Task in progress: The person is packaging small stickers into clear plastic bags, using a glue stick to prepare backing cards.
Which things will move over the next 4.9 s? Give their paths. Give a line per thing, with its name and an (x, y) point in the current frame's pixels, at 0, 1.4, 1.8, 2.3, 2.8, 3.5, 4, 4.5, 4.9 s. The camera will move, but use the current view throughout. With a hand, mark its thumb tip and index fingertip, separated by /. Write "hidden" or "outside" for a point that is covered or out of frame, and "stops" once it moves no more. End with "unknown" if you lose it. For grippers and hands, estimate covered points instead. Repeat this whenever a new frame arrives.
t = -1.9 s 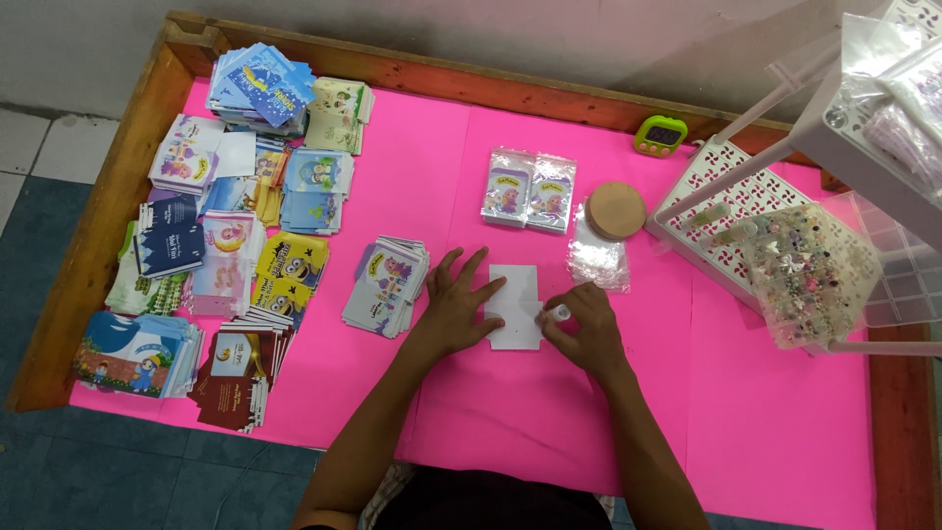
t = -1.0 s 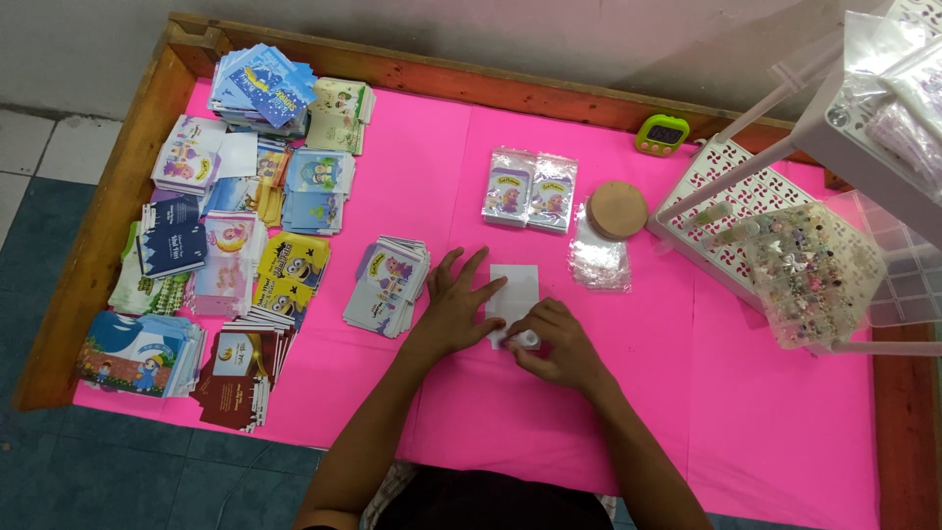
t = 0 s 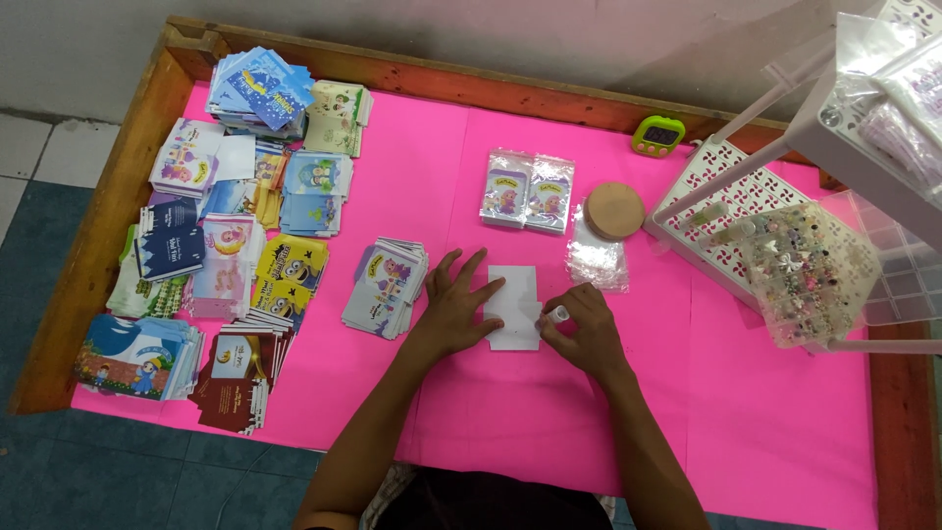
glue stick: (555, 315) (553, 308) (555, 304) (515, 340) (514, 341) (554, 306) (557, 294) (661, 264) (666, 269)
left hand: (499, 323)/(501, 285) (500, 322)/(500, 284) (499, 323)/(500, 285) (500, 324)/(500, 283) (500, 324)/(501, 284) (499, 324)/(500, 284) (499, 323)/(502, 291) (500, 320)/(503, 313) (503, 368)/(506, 315)
right hand: (539, 317)/(545, 314) (541, 313)/(544, 306) (541, 306)/(544, 298) (501, 345)/(501, 338) (498, 346)/(497, 338) (539, 307)/(544, 301) (541, 299)/(547, 284) (650, 268)/(670, 251) (642, 267)/(666, 258)

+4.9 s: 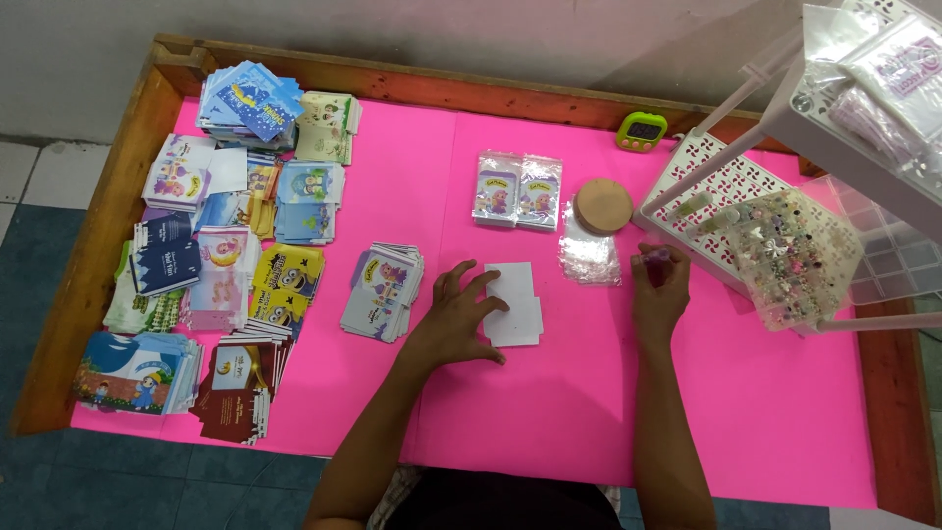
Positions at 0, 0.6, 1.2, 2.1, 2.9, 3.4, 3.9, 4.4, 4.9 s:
left hand: (504, 363)/(503, 311) (492, 331)/(500, 307) (482, 329)/(496, 306) (477, 330)/(498, 307) (481, 328)/(496, 306) (488, 324)/(507, 304) (519, 324)/(510, 299) (509, 320)/(505, 305) (506, 318)/(515, 309)
right hand: (633, 257)/(656, 247) (634, 285)/(647, 280) (487, 332)/(500, 348) (536, 339)/(543, 354) (492, 333)/(506, 349) (540, 326)/(546, 340) (532, 314)/(544, 307) (523, 314)/(524, 291) (536, 293)/(538, 292)

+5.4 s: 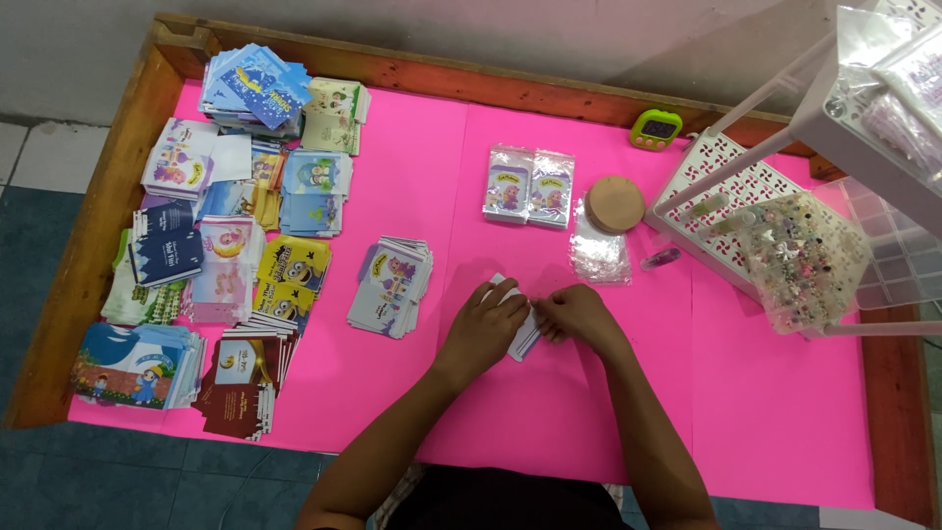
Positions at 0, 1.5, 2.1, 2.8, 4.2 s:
right hand: (525, 306)/(539, 324) (548, 317)/(556, 333) (532, 305)/(542, 322) (559, 326)/(572, 345) (544, 330)/(552, 331)

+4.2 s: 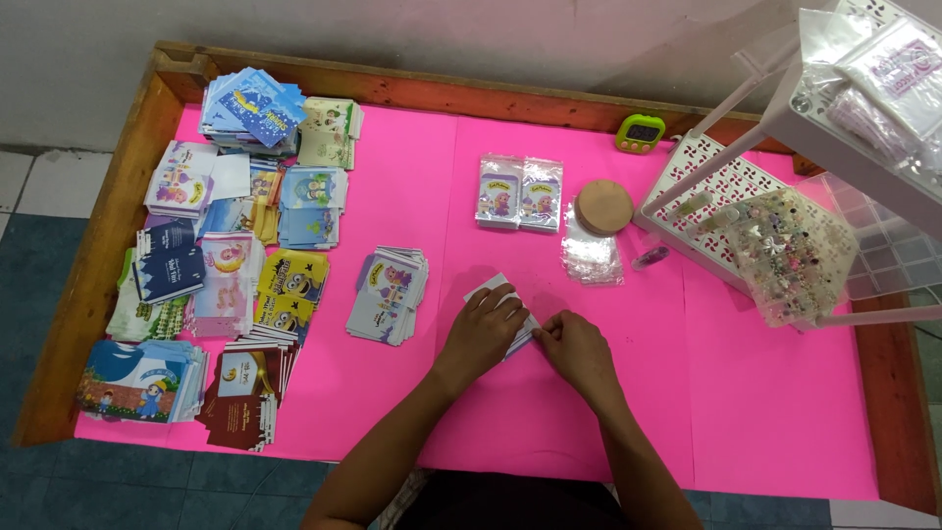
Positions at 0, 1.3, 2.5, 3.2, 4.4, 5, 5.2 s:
white and purple cartoon card envelope: (505, 312) (544, 257) (517, 282) (515, 315) (485, 296) (525, 313) (520, 328)
left hand: (520, 322)/(523, 314) (528, 302)/(520, 300) (516, 297)/(507, 305) (516, 290)/(510, 287) (474, 272)/(473, 277) (520, 298)/(518, 286) (519, 297)/(519, 294)
right hand: (538, 333)/(546, 333) (536, 296)/(539, 298) (552, 298)/(544, 284) (529, 308)/(528, 307) (536, 316)/(531, 317) (536, 302)/(527, 300) (523, 308)/(516, 310)

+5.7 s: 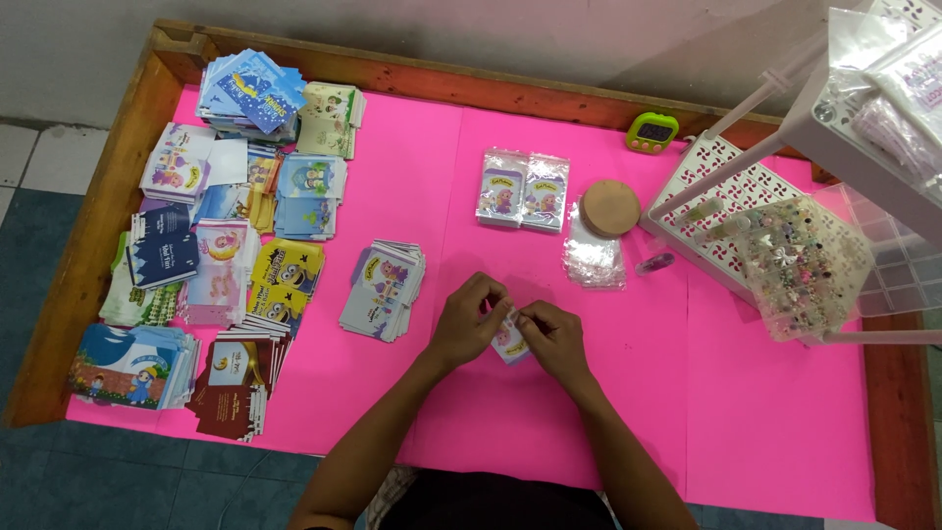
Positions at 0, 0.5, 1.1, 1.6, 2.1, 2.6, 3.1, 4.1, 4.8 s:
white and purple cartoon card envelope: (508, 336) (488, 297) (528, 290) (531, 288) (511, 271) (522, 313) (509, 324) (513, 330) (511, 314)
left hand: (509, 298)/(505, 304) (471, 268)/(471, 273) (513, 299)/(506, 291) (520, 308)/(515, 291) (505, 294)/(493, 280) (523, 303)/(507, 276) (513, 298)/(509, 297) (516, 304)/(514, 296) (503, 286)/(503, 286)
right hand: (521, 316)/(517, 326) (551, 307)/(543, 313) (533, 299)/(547, 280) (527, 313)/(556, 275) (581, 285)/(608, 264) (531, 308)/(528, 299) (525, 319)/(521, 321) (526, 307)/(522, 302) (528, 304)/(528, 301)

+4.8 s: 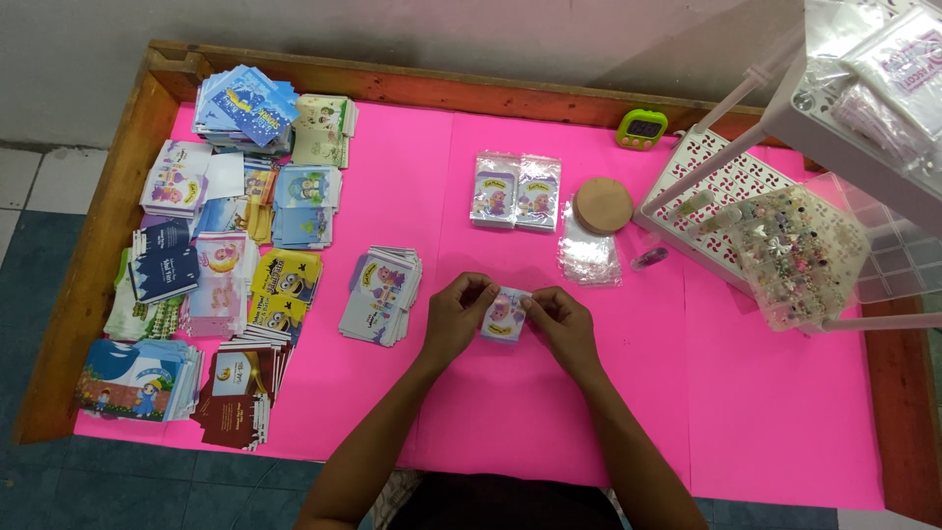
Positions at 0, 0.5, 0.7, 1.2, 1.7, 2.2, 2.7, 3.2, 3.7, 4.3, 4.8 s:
white and purple cartoon card envelope: (505, 315) (512, 327) (510, 328) (510, 328) (510, 328) (506, 330) (507, 336) (525, 312) (519, 314) (514, 317) (510, 301)
small clear plastic bag: hidden (587, 244) (585, 238) (586, 243) (530, 268) (481, 279) (450, 256) (478, 275) (487, 275) stops
left hand: (495, 288)/(496, 287) (498, 307)/(494, 292) (495, 296)/(490, 286) (497, 294)/(493, 287) (502, 291)/(501, 286) (473, 273)/(476, 264) (464, 273)/(453, 250) (474, 272)/(468, 256) (500, 288)/(495, 273) (508, 304)/(506, 275) (503, 293)/(501, 263)
right hand: (521, 304)/(522, 301) (566, 271)/(573, 250) (554, 273)/(572, 252) (547, 275)/(573, 248) (540, 290)/(553, 251) (522, 303)/(520, 299) (498, 335)/(507, 306) (516, 310)/(534, 285) (510, 316)/(525, 296) (508, 316)/(514, 298) (513, 313)/(511, 296)

